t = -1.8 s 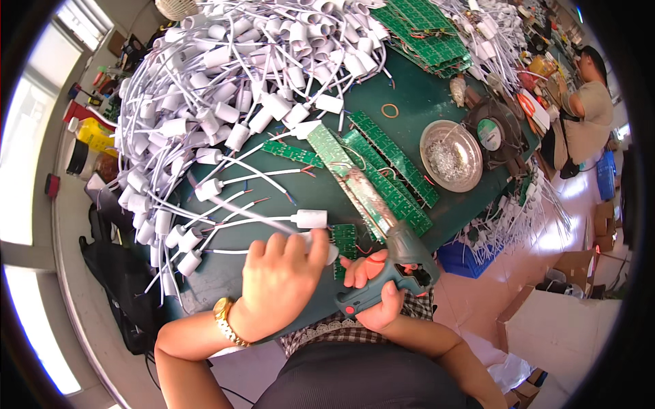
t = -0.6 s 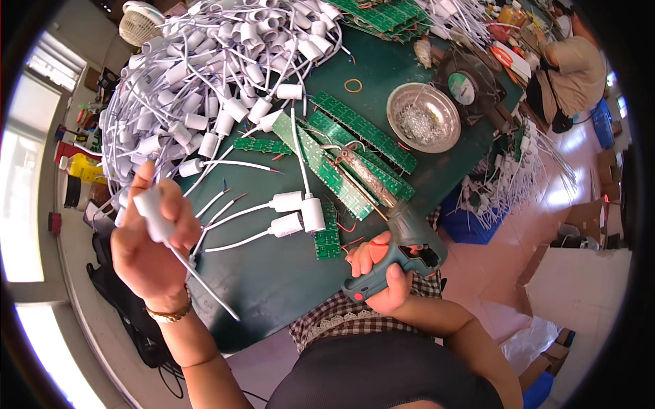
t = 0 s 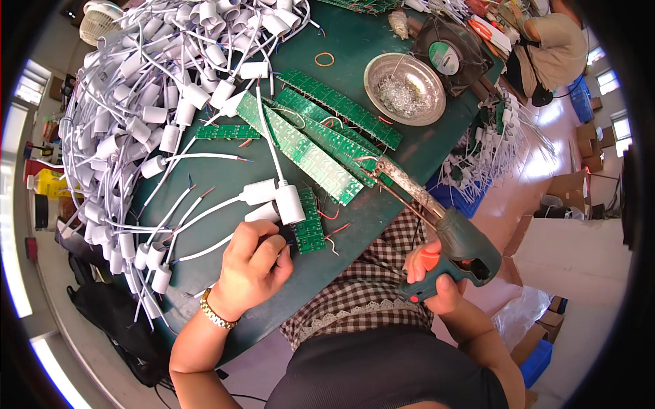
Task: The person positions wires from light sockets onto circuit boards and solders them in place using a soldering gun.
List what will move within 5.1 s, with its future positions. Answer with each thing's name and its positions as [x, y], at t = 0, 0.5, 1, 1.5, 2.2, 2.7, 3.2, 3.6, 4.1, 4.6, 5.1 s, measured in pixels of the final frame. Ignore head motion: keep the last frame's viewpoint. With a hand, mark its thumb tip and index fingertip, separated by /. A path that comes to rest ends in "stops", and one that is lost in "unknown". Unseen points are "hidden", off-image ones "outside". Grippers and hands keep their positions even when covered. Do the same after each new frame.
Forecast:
green soldering gun: [457, 235] [411, 289] [408, 293] [402, 293] [424, 292] [419, 295] [414, 294] [410, 297] [426, 298] [440, 287] [444, 271]
white light socket with cord: [269, 258] [277, 253] [276, 255] [277, 252] [278, 252] [281, 254] [277, 245] [279, 244] [280, 241] [282, 241] [282, 250]
left hand: [284, 250]/[283, 244] [286, 249]/[286, 246] [284, 249]/[284, 247] [283, 248]/[281, 248] [283, 247]/[282, 247] [286, 252]/[288, 250] [290, 253]/[291, 253] [289, 252]/[293, 255] [292, 249]/[293, 252] [293, 250]/[292, 253] [295, 261]/[278, 219]
right hand: [445, 283]/[427, 247] [398, 323]/[389, 293] [399, 321]/[391, 302] [390, 319]/[392, 312] [410, 301]/[399, 301] [404, 323]/[394, 307] [398, 326]/[391, 309] [395, 329]/[394, 314] [397, 322]/[401, 309] [407, 329]/[404, 288] [423, 308]/[415, 273]

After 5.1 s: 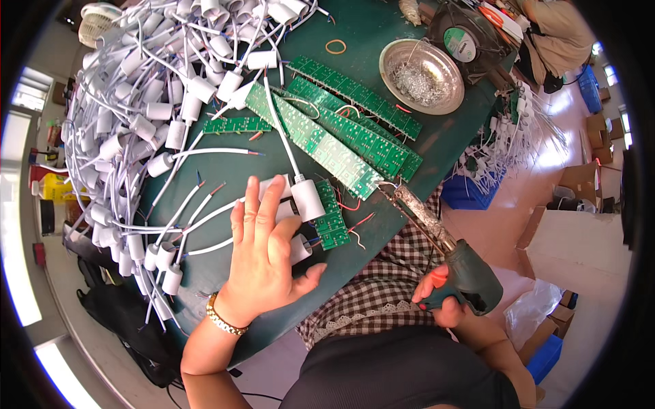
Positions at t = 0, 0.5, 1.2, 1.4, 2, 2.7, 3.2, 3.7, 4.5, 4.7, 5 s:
green soldering gun: [467, 268] [482, 246] [539, 234] [539, 240] [545, 212] [527, 217] [523, 232] [519, 229] [514, 225] [512, 221] [510, 214]
small green circuit board: [330, 219] [307, 243] hidden hidden hidden hidden hidden hidden hidden hidden hidden
white light socket with cord: [307, 199] [290, 212] hidden hidden hidden hidden hidden hidden hidden hidden hidden
white light socket with cord: [299, 248] [263, 251] hidden hidden hidden hidden hidden hidden hidden hidden hidden
white light socket with cord: [274, 187] [257, 207] hidden hidden hidden hidden hidden hidden hidden hidden hidden
white light socket with cord: [283, 213] [260, 231] hidden hidden hidden hidden hidden hidden hidden hidden hidden
long green circuit board: [314, 141] [314, 141] [314, 141] [314, 141] [314, 141] [285, 179] [270, 204] [257, 227] [286, 236] stops
long green circuit board: [348, 133] [348, 133] [348, 133] [348, 133] [348, 133] [319, 158] [299, 189] [282, 211] [314, 228] stops
small green circuit board with red wires: hidden hidden hidden hidden hidden hidden [353, 191] [353, 191] [366, 159] [353, 195] [381, 247]
left hand: [312, 259]/[295, 217] [266, 246]/[239, 192] unknown
right hand: [445, 307]/[437, 270] [471, 279]/[454, 248] [529, 241]/[524, 223] [530, 244]/[525, 227] [534, 225]/[524, 206] [516, 241]/[503, 218] [512, 255]/[499, 231] [509, 254]/[495, 230] [503, 250]/[488, 226] [502, 248]/[488, 224] [501, 243]/[485, 217]

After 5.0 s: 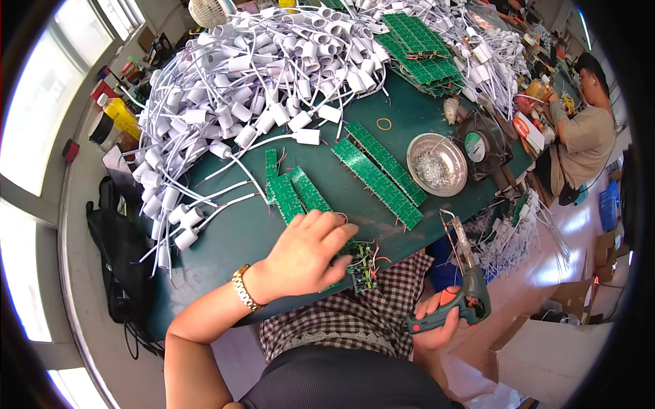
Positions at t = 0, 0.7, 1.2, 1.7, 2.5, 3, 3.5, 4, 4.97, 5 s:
green soldering gun: [474, 288] [478, 288] [468, 284] [469, 274] [460, 271] [444, 277] [426, 294] [400, 304] [390, 299] [392, 297]
long green circuit board: [300, 225] [300, 225] [320, 222] [338, 211] stops
long green circuit board: [316, 208] [316, 208] [341, 207] [353, 197] stops
small green circuit board with red wires: [360, 266] [267, 234] [298, 236] [324, 237] stops
white light socket with cord: hidden hidden hidden hidden [156, 121] [288, 246] [290, 236] [287, 233] [293, 232] [293, 232]
left hand: [340, 260]/[355, 230] [282, 265]/[281, 245] [341, 281]/[362, 236] [247, 144]/[238, 139] [138, 113]/[148, 106] [301, 243]/[299, 237] [298, 231]/[299, 225] stops
right hand: [459, 309]/[452, 287] [461, 307]/[455, 285] [453, 305]/[445, 286] [455, 295]/[446, 276] [448, 294]/[438, 273] [425, 303]/[418, 277] [404, 322]/[398, 293] [374, 329]/[369, 303] [362, 325]/[363, 301] [364, 323]/[365, 298]

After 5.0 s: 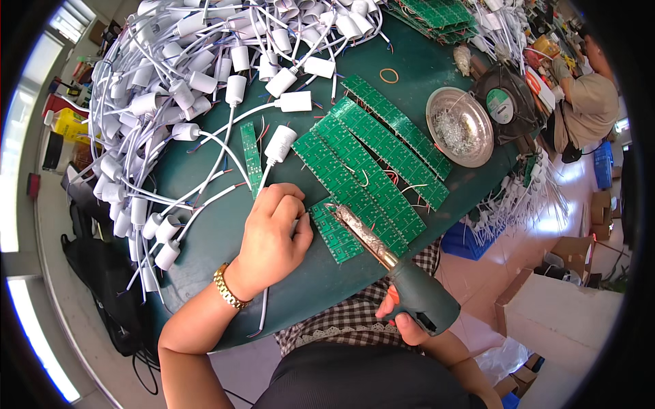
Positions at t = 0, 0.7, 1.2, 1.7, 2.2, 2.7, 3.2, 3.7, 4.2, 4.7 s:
green soldering gun: [418, 288] [429, 285] [425, 284] [415, 285] [412, 286] [403, 285] [425, 279] [403, 196] [408, 208] [408, 206]
white light socket with cord: [294, 227] [285, 226] [287, 227] [290, 226] [293, 229] [294, 231] [293, 231] [298, 231] [286, 206] [286, 206]
white light socket with cord: [235, 90] [235, 90] [235, 90] [235, 90] [235, 90] [235, 90] [235, 90] [235, 90] [234, 89] [116, 105]
left hand: [300, 218]/[300, 214] [293, 219]/[291, 214] [296, 218]/[294, 215] [297, 218]/[293, 214] [296, 222]/[293, 217] [298, 223]/[295, 219] [298, 224]/[295, 220] [295, 228]/[297, 214] [241, 126]/[239, 98] [131, 85]/[135, 49]
right hand: [390, 321]/[388, 291] [398, 319]/[396, 287] [394, 318]/[392, 288] [389, 311]/[386, 294] [387, 314]/[387, 293] [382, 315]/[382, 301] [396, 313]/[392, 282] [391, 245]/[365, 215] [388, 257]/[372, 219] [390, 250]/[371, 216]

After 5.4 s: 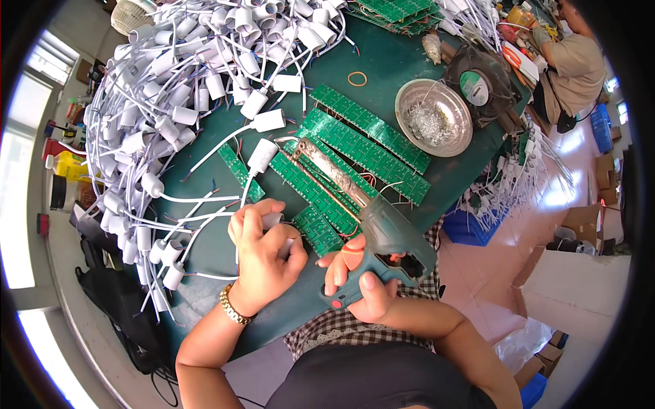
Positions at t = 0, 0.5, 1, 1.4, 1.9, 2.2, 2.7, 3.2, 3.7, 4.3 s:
green soldering gun: [387, 229] [417, 254] [426, 262] [418, 284] [406, 297] [399, 298] [416, 296] [424, 293] [430, 290] [408, 298]
right hand: [368, 278]/[351, 242] [399, 299]/[382, 264] [404, 305]/[392, 269] [394, 316]/[386, 286] [386, 328]/[383, 310] [384, 329]/[381, 311] [392, 318]/[391, 305] [394, 319]/[390, 294] [402, 302]/[401, 281] [390, 321]/[390, 312]

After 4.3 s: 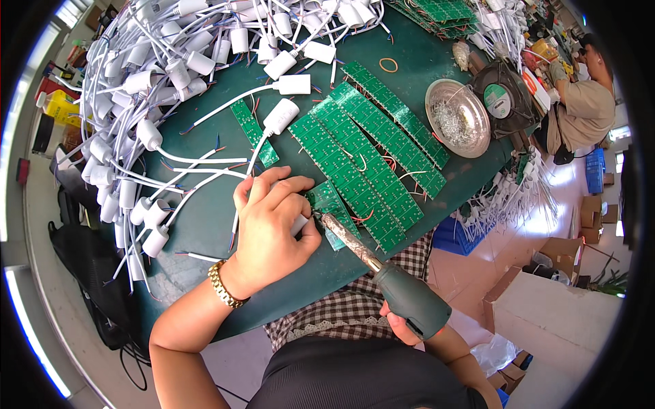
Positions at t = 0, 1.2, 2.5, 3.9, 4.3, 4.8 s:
green soldering gun: [405, 292] [411, 217] [411, 216] [398, 308] [410, 309] [419, 309]
white light socket with cord: [299, 224] [293, 221] [294, 203] hidden hidden hidden
white light socket with cord: [280, 116] [280, 116] [278, 231] [308, 229] stops
left hand: [300, 221]/[301, 216] [295, 188]/[290, 177] [291, 236]/[299, 232] [301, 234]/[312, 234] stops
right hand: [385, 314]/[385, 305] [385, 257]/[372, 222] [387, 261]/[371, 222] [379, 332]/[382, 314] [382, 329]/[384, 314] [396, 329]/[391, 315]

